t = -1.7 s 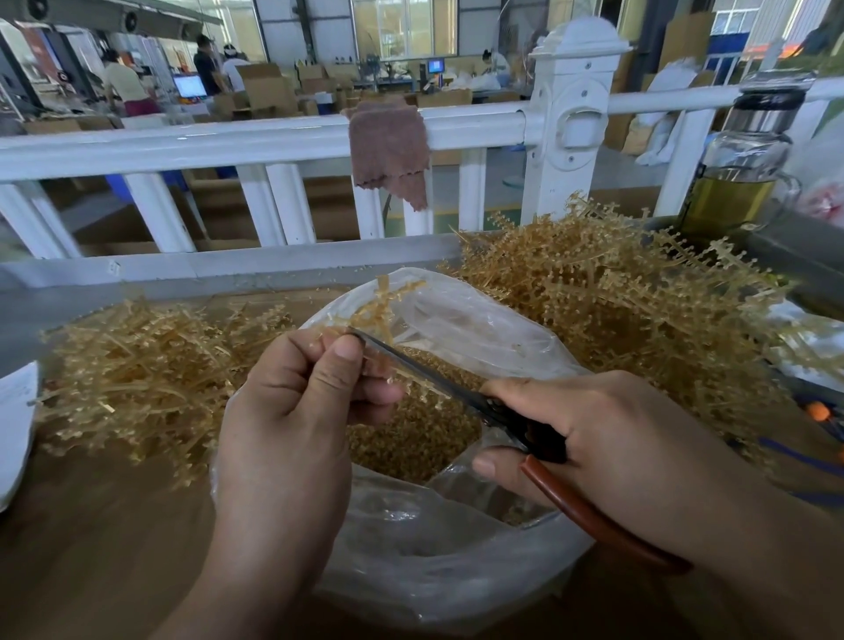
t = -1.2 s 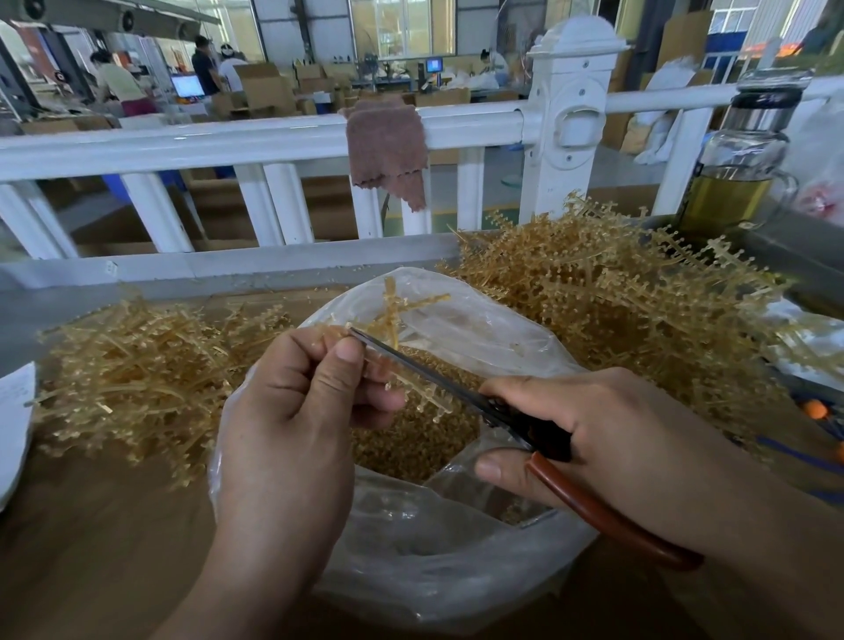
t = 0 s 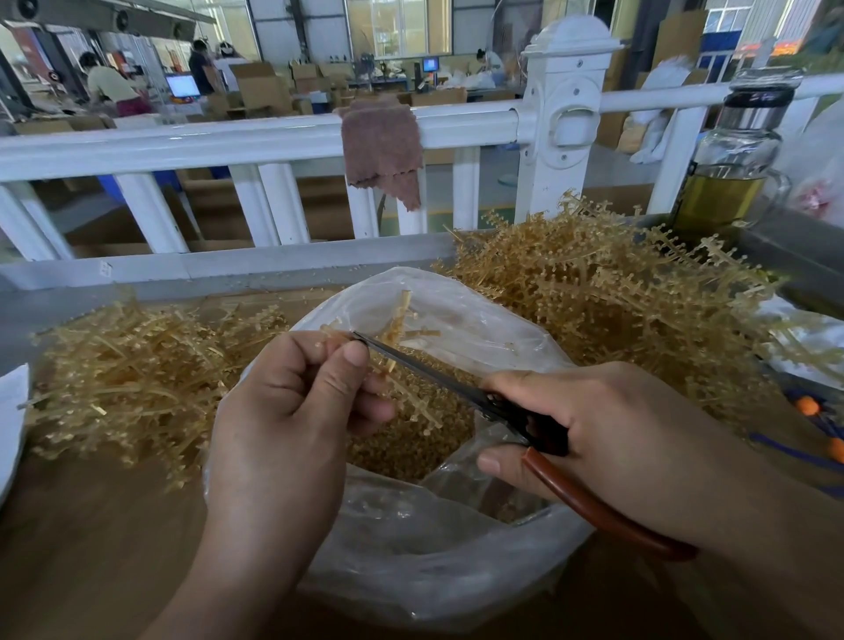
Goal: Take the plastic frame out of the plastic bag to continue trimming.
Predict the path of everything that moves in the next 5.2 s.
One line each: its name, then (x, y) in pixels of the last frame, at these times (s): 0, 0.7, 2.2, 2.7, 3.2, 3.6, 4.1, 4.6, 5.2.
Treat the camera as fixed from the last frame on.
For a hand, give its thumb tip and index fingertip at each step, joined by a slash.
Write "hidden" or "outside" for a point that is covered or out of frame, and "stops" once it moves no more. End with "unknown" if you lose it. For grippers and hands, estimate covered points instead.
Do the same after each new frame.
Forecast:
scissors with red-brown handles: (527, 428) (534, 426) (521, 430) (520, 430) (517, 429) (521, 427) (522, 428) (518, 427) (585, 331)
amber plastic sprue frame: (393, 356) (401, 362) (406, 371) (401, 366) (403, 369) (408, 366) (412, 371) (412, 371) (467, 377)
left hand: (350, 341)/(368, 356) (358, 343)/(369, 369) (366, 355)/(380, 383) (361, 348)/(375, 370) (370, 354)/(383, 376) (379, 350)/(384, 367) (350, 349)/(383, 361) (347, 351)/(378, 364) (466, 413)/(410, 360)
right hand: (486, 461)/(474, 407) (490, 447)/(476, 404) (466, 465)/(474, 428) (466, 461)/(473, 423) (468, 462)/(475, 424) (476, 458)/(479, 420) (483, 449)/(472, 415) (476, 454)/(486, 427) (517, 347)/(523, 284)

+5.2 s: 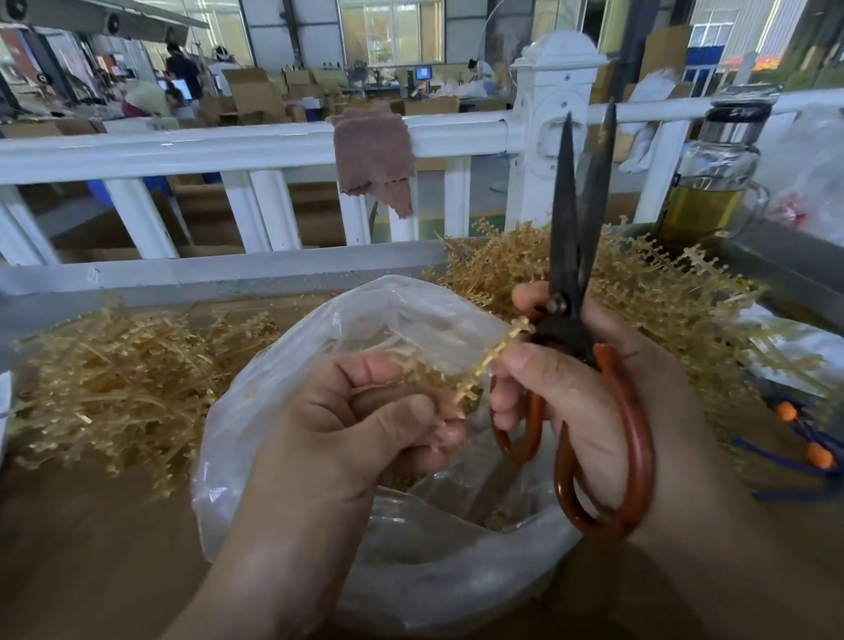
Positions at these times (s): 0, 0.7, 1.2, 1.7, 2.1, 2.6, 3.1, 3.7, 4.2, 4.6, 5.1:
scissors with red-brown handles: (570, 340) (521, 393) (526, 379) (530, 362) (515, 371) (533, 391) (537, 419) (533, 430) stops
amber plastic sprue frame: (455, 385) (445, 420) (429, 421) (433, 414) (433, 422) (386, 393) (355, 395) (363, 393) stops
left hand: (454, 420)/(399, 368) (494, 428)/(422, 344) (462, 467)/(439, 434) (481, 495)/(466, 440) (488, 458)/(446, 424) (404, 396)/(404, 372) (365, 386)/(363, 374) (390, 402)/(377, 371) (391, 401)/(382, 373) stops
right hand: (504, 356)/(510, 294) (515, 323)/(454, 348) unknown

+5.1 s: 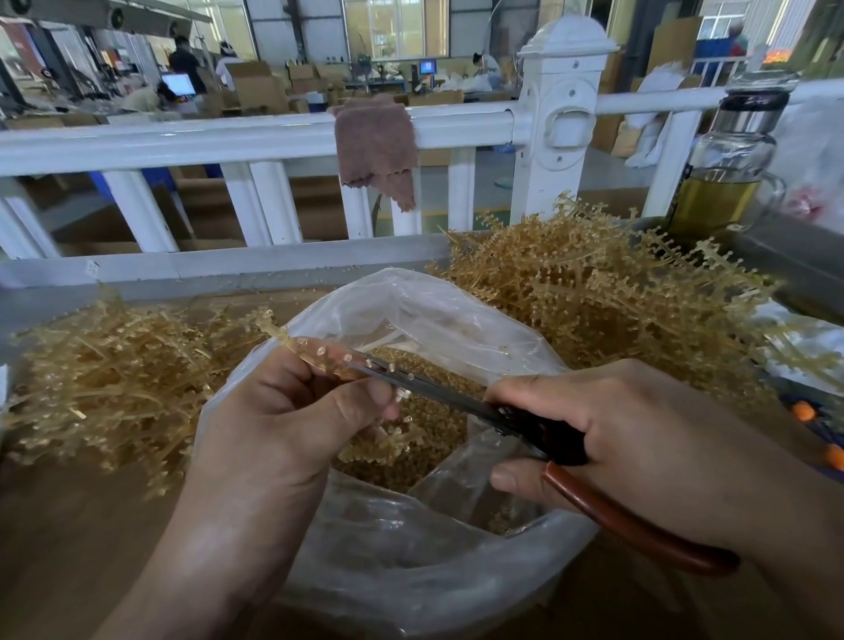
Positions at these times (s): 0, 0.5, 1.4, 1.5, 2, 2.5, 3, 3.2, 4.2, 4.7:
right hand: (485, 488)/(483, 439) (488, 483)/(456, 405) (491, 474)/(463, 412) (493, 474)/(460, 407) (488, 475)/(467, 423) (497, 474)/(483, 432) (497, 478)/(485, 440) (500, 476)/(477, 432) (488, 481)/(480, 432) (492, 476)/(467, 425)

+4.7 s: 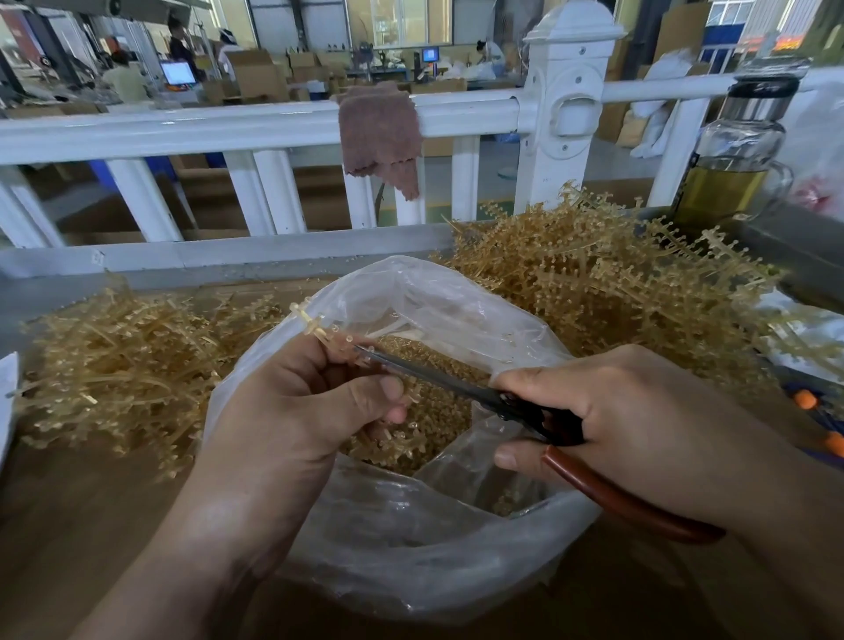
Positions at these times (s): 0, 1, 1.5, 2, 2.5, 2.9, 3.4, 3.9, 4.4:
amber plastic sprue frame: (380, 388) (371, 380) (373, 371) (369, 368) (379, 372) (380, 372) (384, 375) (385, 376) (388, 381)
left hand: (399, 393)/(395, 360) (363, 352)/(366, 353) (336, 332)/(345, 354) (351, 334)/(329, 353) (380, 345)/(357, 358) (364, 350)/(365, 358) (371, 343)/(361, 364) (377, 348)/(363, 364) (345, 338)/(354, 358)
right hand: (497, 458)/(472, 410) (482, 447)/(480, 400) (487, 447)/(496, 412) (487, 449)/(493, 414) (486, 447)/(480, 402) (496, 438)/(488, 399) (498, 437)/(467, 375) (497, 435)/(476, 384) (491, 448)/(476, 387)

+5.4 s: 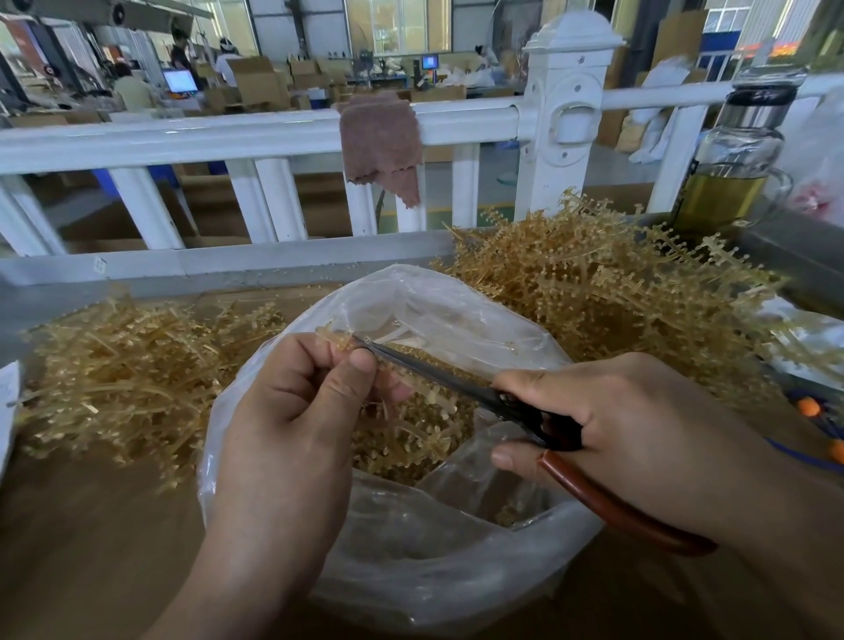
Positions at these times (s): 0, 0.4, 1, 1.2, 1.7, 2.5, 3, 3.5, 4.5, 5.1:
scissors with red-brown handles: (538, 424) (536, 425) (530, 421) (531, 421) (539, 422) (541, 424) (529, 423) (530, 424) (528, 412) (540, 357)
amber plastic sprue frame: (398, 399) (400, 401) (400, 401) (402, 404) (411, 416) (411, 418) (406, 416) (412, 427) (404, 413) (435, 412)
left hand: (360, 355)/(371, 372) (358, 358)/(370, 379) (339, 343)/(354, 362) (347, 347)/(361, 364) (366, 351)/(379, 373) (365, 350)/(386, 379) (346, 341)/(365, 352) (359, 352)/(376, 359) (344, 340)/(359, 357) (368, 338)/(392, 354)
right hand: (493, 460)/(468, 400) (498, 456)/(467, 380) (491, 454)/(482, 404) (492, 458)/(486, 407) (492, 453)/(468, 394) (499, 456)/(470, 387) (488, 453)/(475, 396) (488, 449)/(480, 406) (478, 443)/(476, 403) (482, 389)/(475, 323)

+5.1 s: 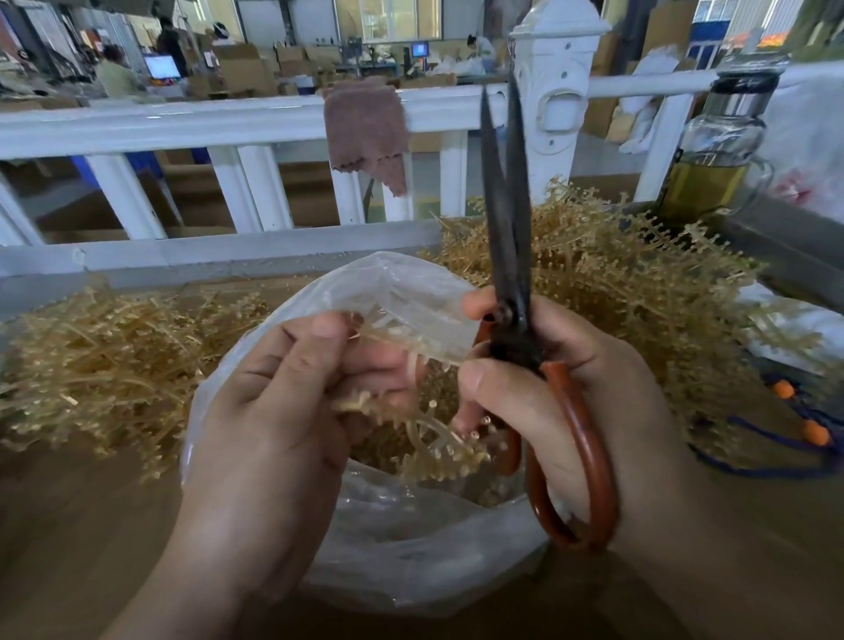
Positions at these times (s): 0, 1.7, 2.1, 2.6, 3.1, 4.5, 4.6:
scissors with red-brown handles: (517, 340) (468, 389) (489, 360) (492, 362) (532, 385) (518, 401) (518, 401)
amber plastic sprue frame: (414, 396) (367, 347) (365, 355) (373, 356) (296, 331) (271, 307) (273, 306)
left hand: (346, 323)/(372, 339) (405, 368)/(407, 398) (419, 384)/(416, 425) (444, 394)/(427, 400) (364, 337)/(359, 353) (335, 330)/(345, 366) (335, 330)/(344, 364)
right hand: (460, 373)/(453, 307) (400, 433)/(393, 361) (440, 386)/(430, 326) (435, 395)/(431, 329) (486, 429)/(460, 360) (474, 443)/(478, 406) (474, 445)/(476, 404)

